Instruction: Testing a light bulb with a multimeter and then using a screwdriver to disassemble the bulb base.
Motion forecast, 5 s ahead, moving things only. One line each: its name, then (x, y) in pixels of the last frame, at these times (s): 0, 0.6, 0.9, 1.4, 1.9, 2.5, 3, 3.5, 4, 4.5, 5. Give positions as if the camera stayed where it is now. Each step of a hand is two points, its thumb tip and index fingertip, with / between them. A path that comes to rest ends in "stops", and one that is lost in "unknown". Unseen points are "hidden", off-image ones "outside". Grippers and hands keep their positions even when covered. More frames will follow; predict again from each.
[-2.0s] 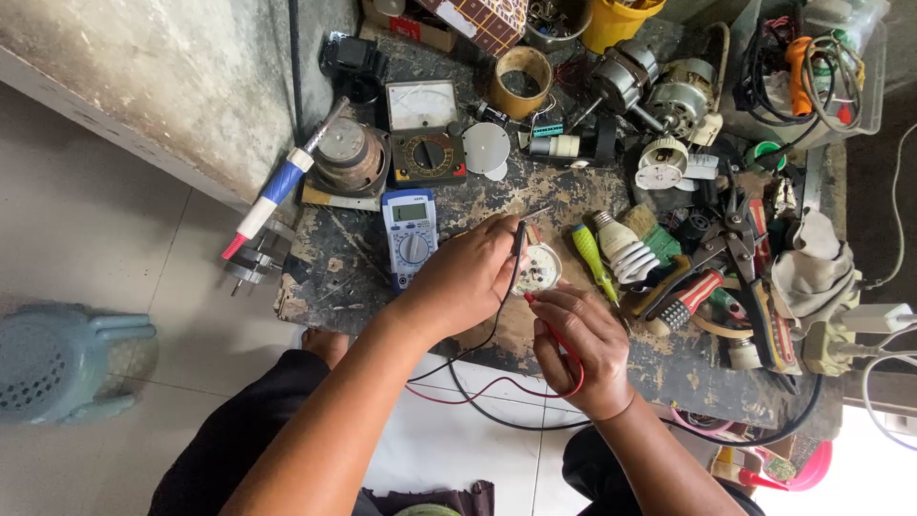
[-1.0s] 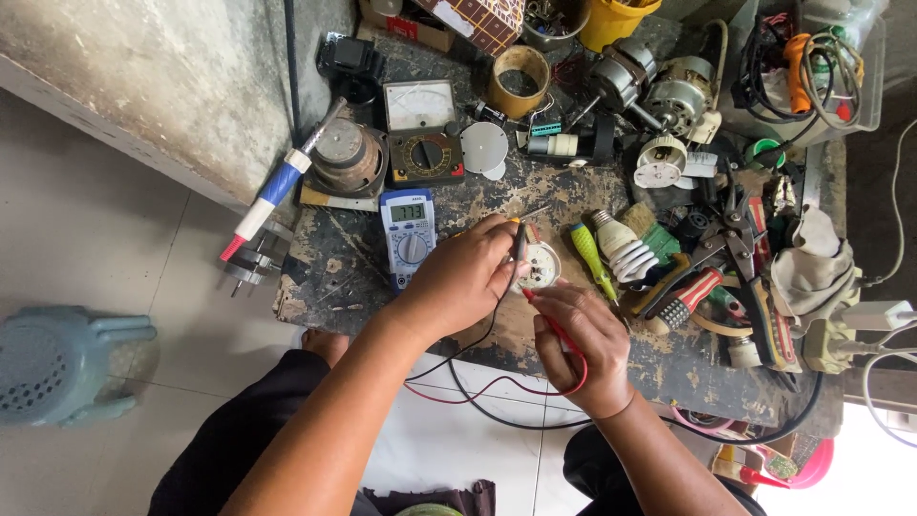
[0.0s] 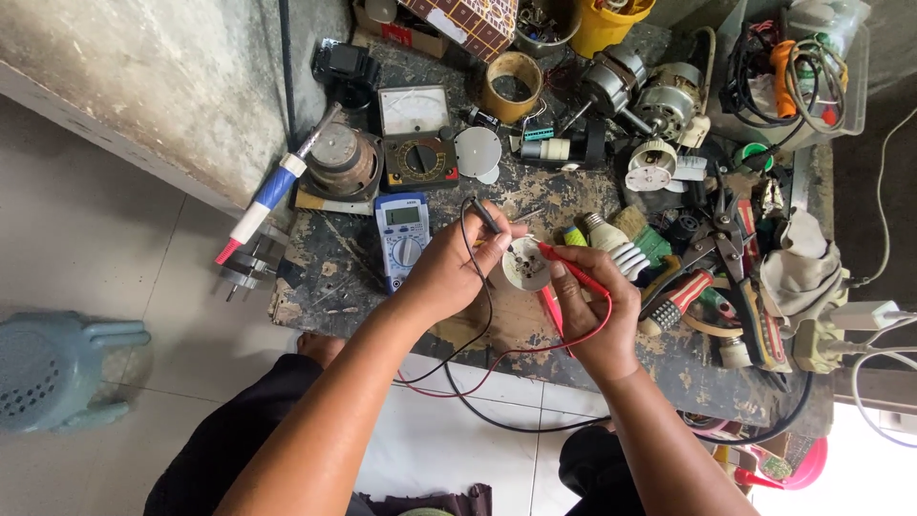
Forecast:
black multimeter probe: (487, 218) (488, 229) (488, 228) (492, 233) (492, 236) (487, 233) (492, 239) stops
left hand: (508, 236)/(508, 233) (505, 241)/(508, 236) (504, 240)/(509, 235) (505, 246)/(510, 241) (505, 247)/(514, 243) (501, 249)/(505, 248) (506, 257)/(511, 254) (503, 254)/(509, 250) (506, 252)/(515, 251) stops

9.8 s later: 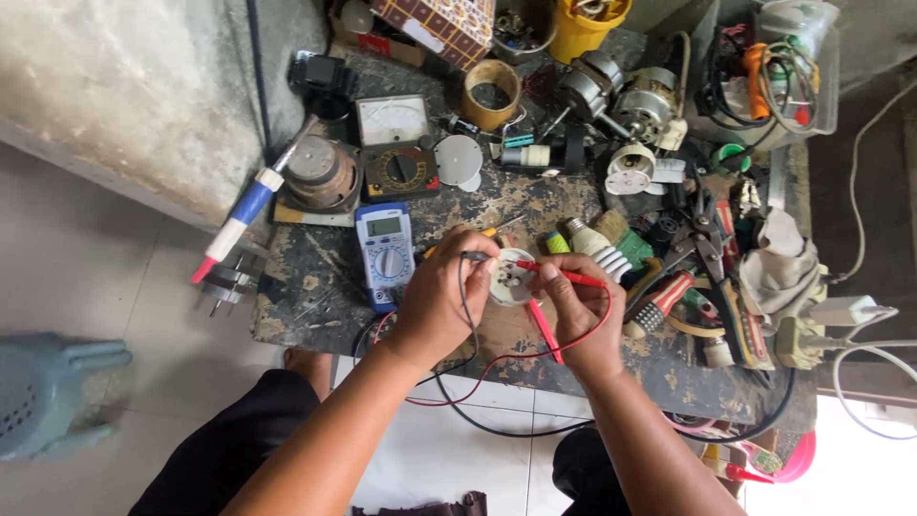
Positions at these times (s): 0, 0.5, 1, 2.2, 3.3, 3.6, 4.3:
white LED bulb base: (512, 277) (520, 273) (531, 278) (525, 276) (533, 275) stops
red multimeter probe: (559, 274) (576, 283) (574, 286) (564, 283) (574, 282) (572, 279) (566, 280)
black multimeter probe: (476, 257) (474, 251) (475, 247) (492, 284) (494, 298) (497, 294) (503, 297)
left hand: (487, 261)/(496, 255) (495, 256)/(498, 251) (498, 246)/(501, 243) (521, 286)/(530, 267) (527, 285)/(530, 283) (544, 293)/(549, 266) (545, 310)/(560, 242)
right hand: (543, 262)/(537, 259) (558, 271)/(549, 257) (552, 294)/(550, 277) (515, 314)/(547, 267) (522, 304)/(548, 259) (522, 308)/(543, 262) (535, 302)/(544, 256)

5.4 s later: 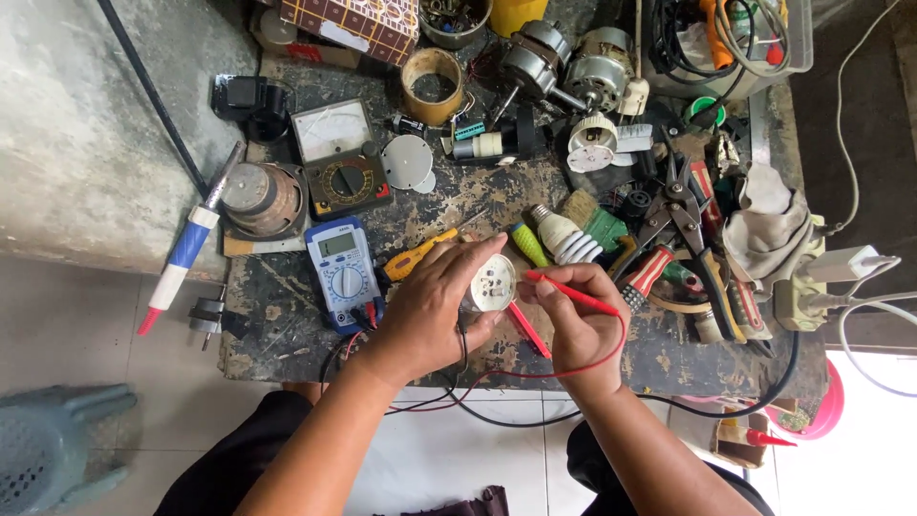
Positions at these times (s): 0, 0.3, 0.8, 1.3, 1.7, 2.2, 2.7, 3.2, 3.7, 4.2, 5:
red multimeter probe: (569, 291) (561, 294) (551, 301) (549, 303) (550, 304) (549, 304) (551, 301) (555, 300) stops
right hand: (540, 283)/(548, 278) (531, 285)/(539, 281) (524, 292)/(528, 283) (525, 296)/(527, 285) (527, 296)/(527, 289) (525, 296)/(526, 286) stops

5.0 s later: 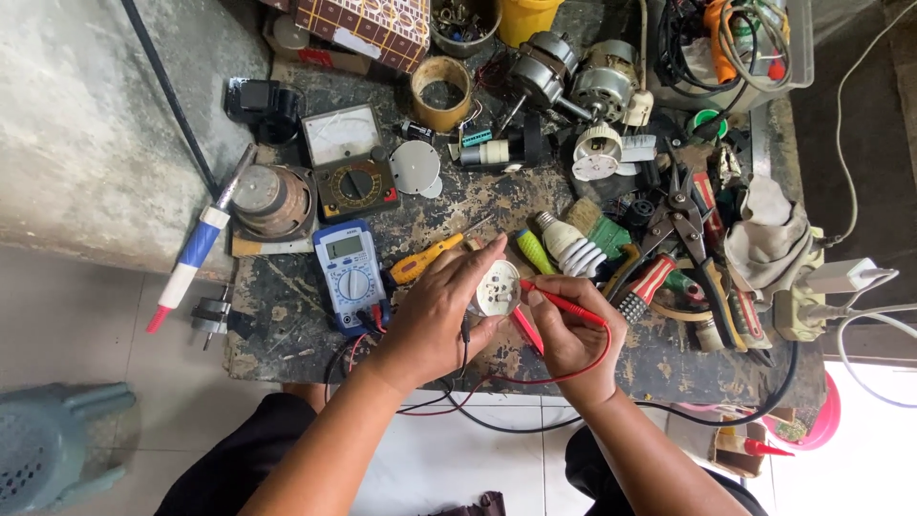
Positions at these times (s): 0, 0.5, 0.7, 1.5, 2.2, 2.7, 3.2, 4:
red multimeter probe: (563, 302) (561, 301) (562, 301) (567, 290) stops

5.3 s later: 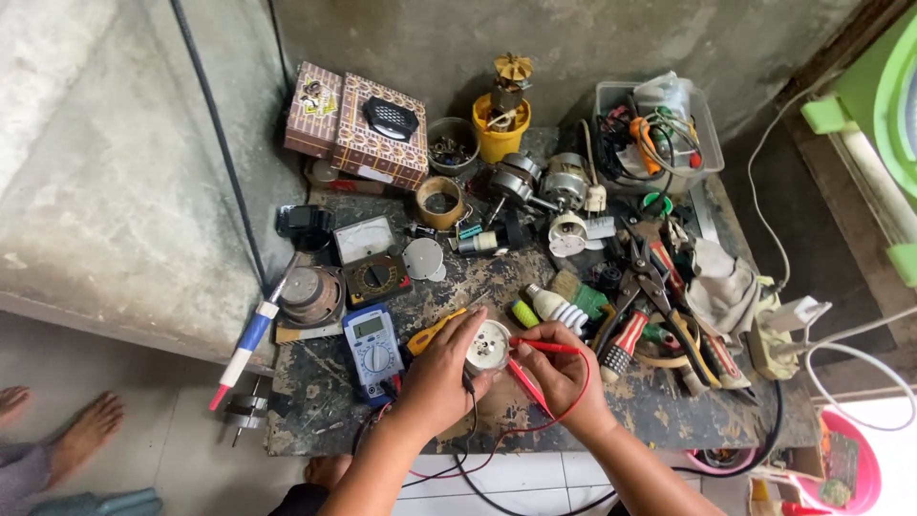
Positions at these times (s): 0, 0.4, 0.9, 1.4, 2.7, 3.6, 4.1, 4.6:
red multimeter probe: (545, 345) (556, 338) (548, 342) (533, 359) (662, 307) (677, 295) (649, 290) hidden
black multimeter probe: (467, 381) (458, 379) (431, 362) (403, 344) (416, 328) (407, 332) (410, 337) (440, 344)
left hand: (490, 369)/(484, 310) (496, 373)/(473, 304) (469, 346)/(455, 300) (425, 313)/(423, 278) (442, 298)/(447, 287) (430, 302)/(437, 290) (432, 304)/(443, 293) (467, 323)/(475, 308)
right hand: (521, 348)/(520, 340) (537, 340)/(535, 328) (524, 349)/(522, 328) (525, 361)/(512, 337) (656, 331)/(655, 304) (665, 304)/(665, 284) (627, 283)/(622, 275) (578, 382)/(579, 383)

